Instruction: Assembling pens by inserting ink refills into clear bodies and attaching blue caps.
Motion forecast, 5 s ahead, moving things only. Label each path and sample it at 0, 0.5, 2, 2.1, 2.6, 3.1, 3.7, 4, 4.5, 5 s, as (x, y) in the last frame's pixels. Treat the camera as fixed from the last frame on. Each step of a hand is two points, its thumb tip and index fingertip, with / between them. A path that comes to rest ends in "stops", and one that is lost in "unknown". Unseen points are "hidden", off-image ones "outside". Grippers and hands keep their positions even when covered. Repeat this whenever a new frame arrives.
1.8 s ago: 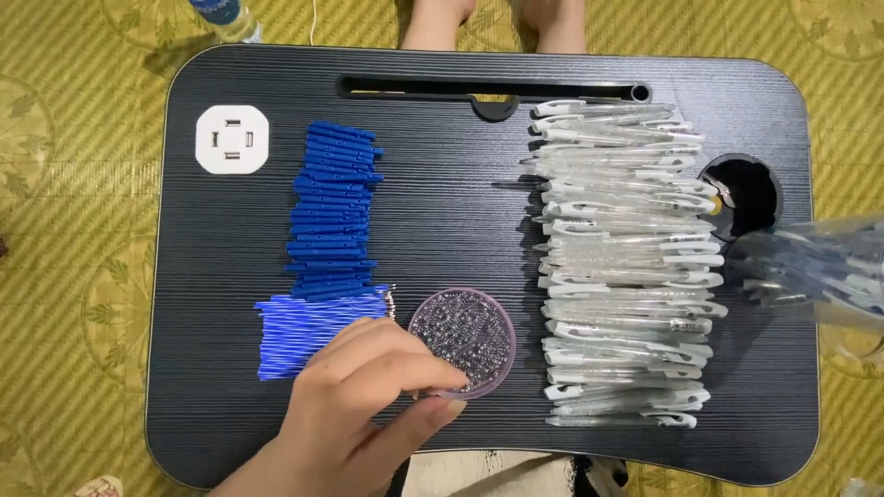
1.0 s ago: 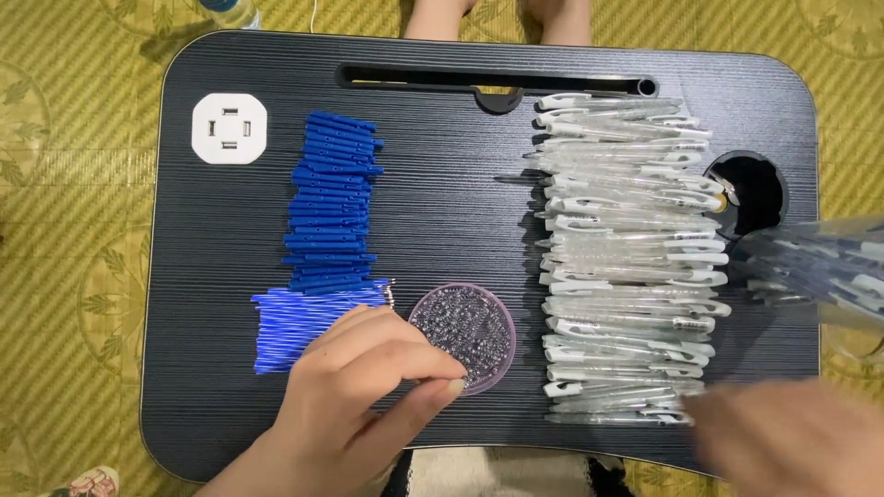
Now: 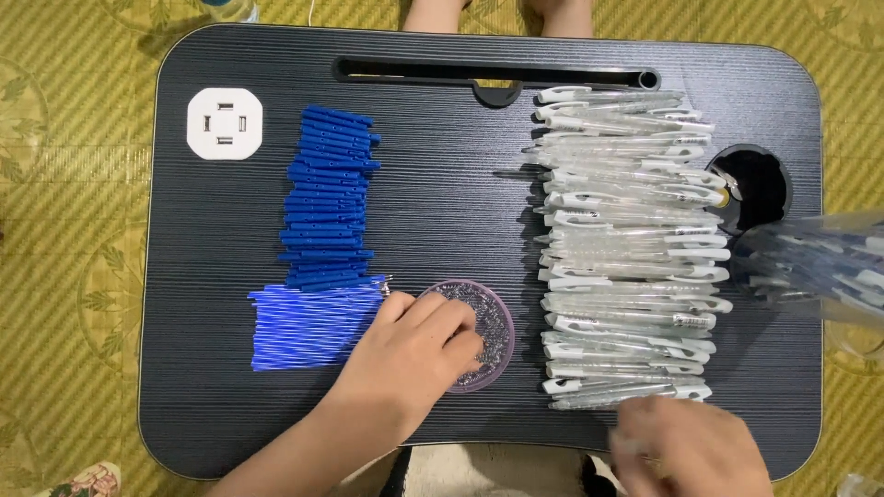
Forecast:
clear pen body with white clip: (633, 449) (615, 357) (586, 351) (586, 353) (618, 342) (618, 341) (619, 344) (605, 344) (634, 370) (611, 356)
left hand: (465, 364)/(473, 352) (461, 370)/(460, 365) (463, 348)/(454, 347) (462, 346)/(454, 343) (467, 348)/(472, 316) (475, 340)/(473, 329) (474, 349)/(475, 343) (482, 368)/(478, 358) (327, 309)/(316, 299) (263, 306)/(263, 299)
right hand: (608, 443)/(609, 435) (646, 364)/(643, 353) (617, 369)/(612, 359) (617, 369)/(613, 359) (646, 364)/(646, 348) (649, 364)/(647, 349) (646, 364)/(646, 349) (641, 359)/(635, 346) (654, 351)/(639, 341) (647, 340)/(632, 331)

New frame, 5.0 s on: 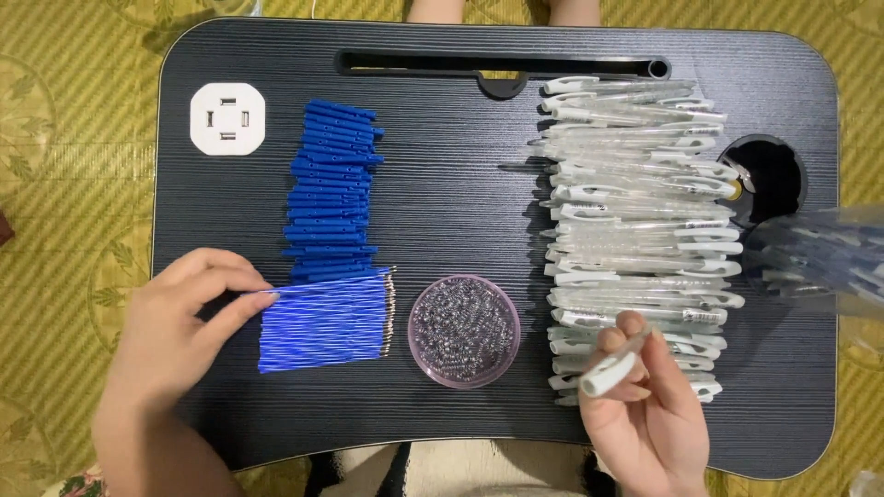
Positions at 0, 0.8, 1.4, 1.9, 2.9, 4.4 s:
clear pen body with white clip: (617, 360) (537, 332) (529, 325) (508, 345) (552, 351) (577, 326)
thin blue ink refill: (331, 282) (378, 326) (376, 324) (465, 367) (559, 346) (587, 323)
left hand: (265, 303)/(265, 295) (302, 329)/(292, 321) (301, 328)/(290, 320) (286, 326)/(276, 292) (387, 293)/(377, 273) (458, 438)/(452, 422)
right hand: (656, 337)/(640, 328) (586, 333)/(575, 317) (574, 329)/(564, 313) (562, 326)/(538, 312) (600, 327)/(582, 311) (635, 323)/(617, 304)

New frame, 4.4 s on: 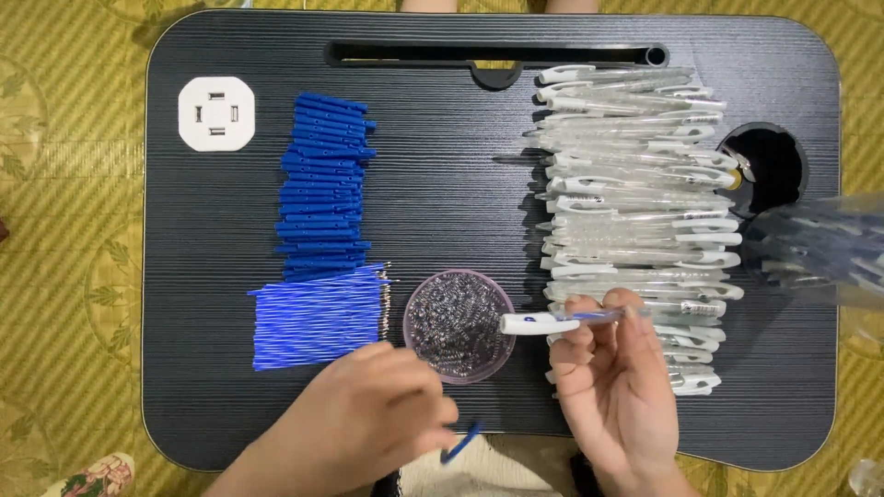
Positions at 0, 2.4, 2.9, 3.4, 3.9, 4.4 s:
clear pen body with white clip: (573, 320) (589, 321) (579, 316) (555, 353) (587, 346) (557, 386)
thin blue ink refill: (583, 318) (598, 320) (590, 314) (566, 350) (597, 343) (574, 386)
blue plastic pen cap: (461, 442) hidden hidden (375, 465) (464, 361) (418, 382)
right hand: (632, 316)/(613, 298) (652, 319)/(636, 298) (643, 313)/(624, 293) (613, 344)/(597, 339) (640, 342)/(626, 331) (612, 392)/(609, 373)

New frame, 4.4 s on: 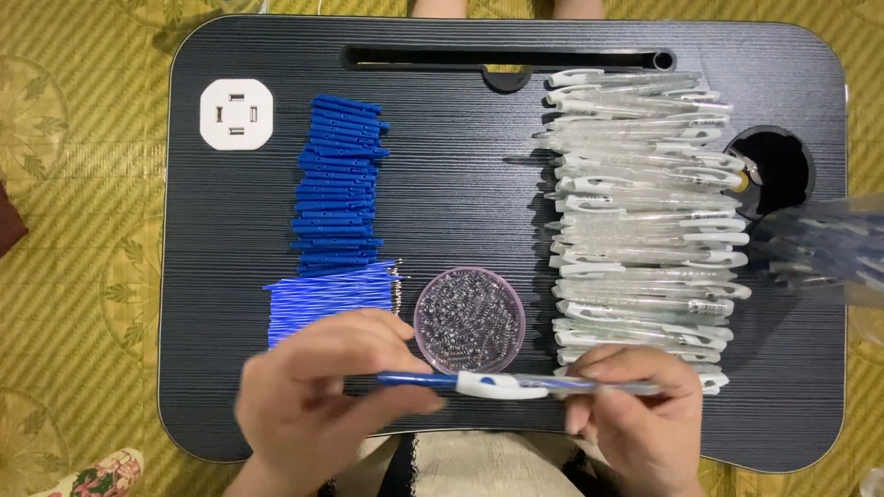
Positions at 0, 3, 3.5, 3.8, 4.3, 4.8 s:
clear pen body with white clip: hidden (638, 394) (631, 394) (627, 406) (684, 449) (664, 373)
left hand: (435, 400)/(404, 365) outside (475, 359)/(482, 347) (496, 351)/(519, 331) (496, 347)/(510, 339) (490, 332)/(492, 301)
right hand: (611, 393)/(608, 374) (657, 450)/(649, 417) (624, 422)/(626, 393) (623, 426)/(624, 394) (690, 443)/(697, 448) (698, 378)/(702, 371)

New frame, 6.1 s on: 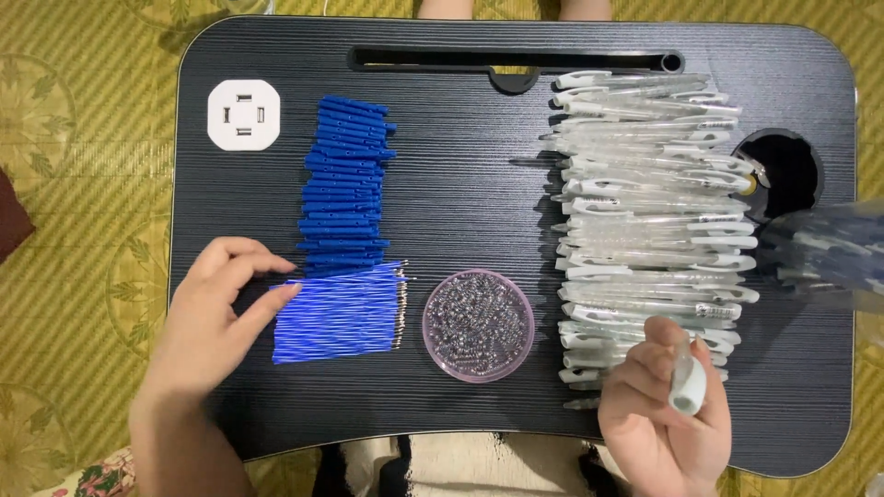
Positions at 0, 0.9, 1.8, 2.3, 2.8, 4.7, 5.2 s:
clear pen body with white clip: (687, 376) (578, 342) (583, 396) (554, 344) (512, 400) hidden hidden
thin blue ink refill: (345, 275) (364, 327) (588, 385) (565, 345) (532, 404) hidden hidden
blue plastic pen cap: hidden hidden (340, 270) (375, 319) (386, 374) hidden hidden
left hand: (293, 291)/(292, 271) (285, 323)/(269, 313) (317, 287)/(311, 262) (340, 320)/(332, 309) (378, 380)/(364, 362) (417, 379)/(434, 353) (461, 333)/(467, 320)
right hand: (697, 347)/(685, 341) (626, 351)/(619, 334) (609, 361)/(592, 351) (604, 355)/(593, 339) (571, 418)/(580, 400) unknown

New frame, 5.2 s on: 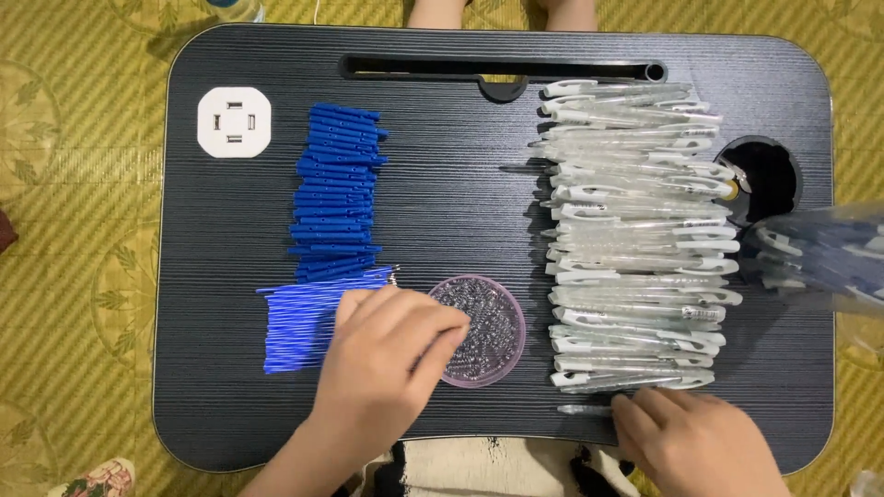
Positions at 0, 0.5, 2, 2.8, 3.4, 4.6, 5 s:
clear pen body with white clip: (615, 409) (708, 421) (689, 365) (660, 344) (582, 344) (580, 369) (579, 362)
thin blue ink refill: hidden hidden hidden (330, 279) (413, 345) (586, 373) (584, 368)
left hand: (455, 337)/(461, 324) (489, 356)/(488, 353) (391, 354)/(379, 311) (278, 299)/(276, 299) (350, 353)/(340, 348) (375, 261)/(377, 235) (379, 333)/(378, 351)
right hand: (628, 442)/(624, 404) (670, 433)/(676, 423) (686, 349)/(669, 331) (672, 333)/(665, 322) (615, 355)/(603, 346) (615, 366)/(603, 354) (615, 362)/(600, 347)

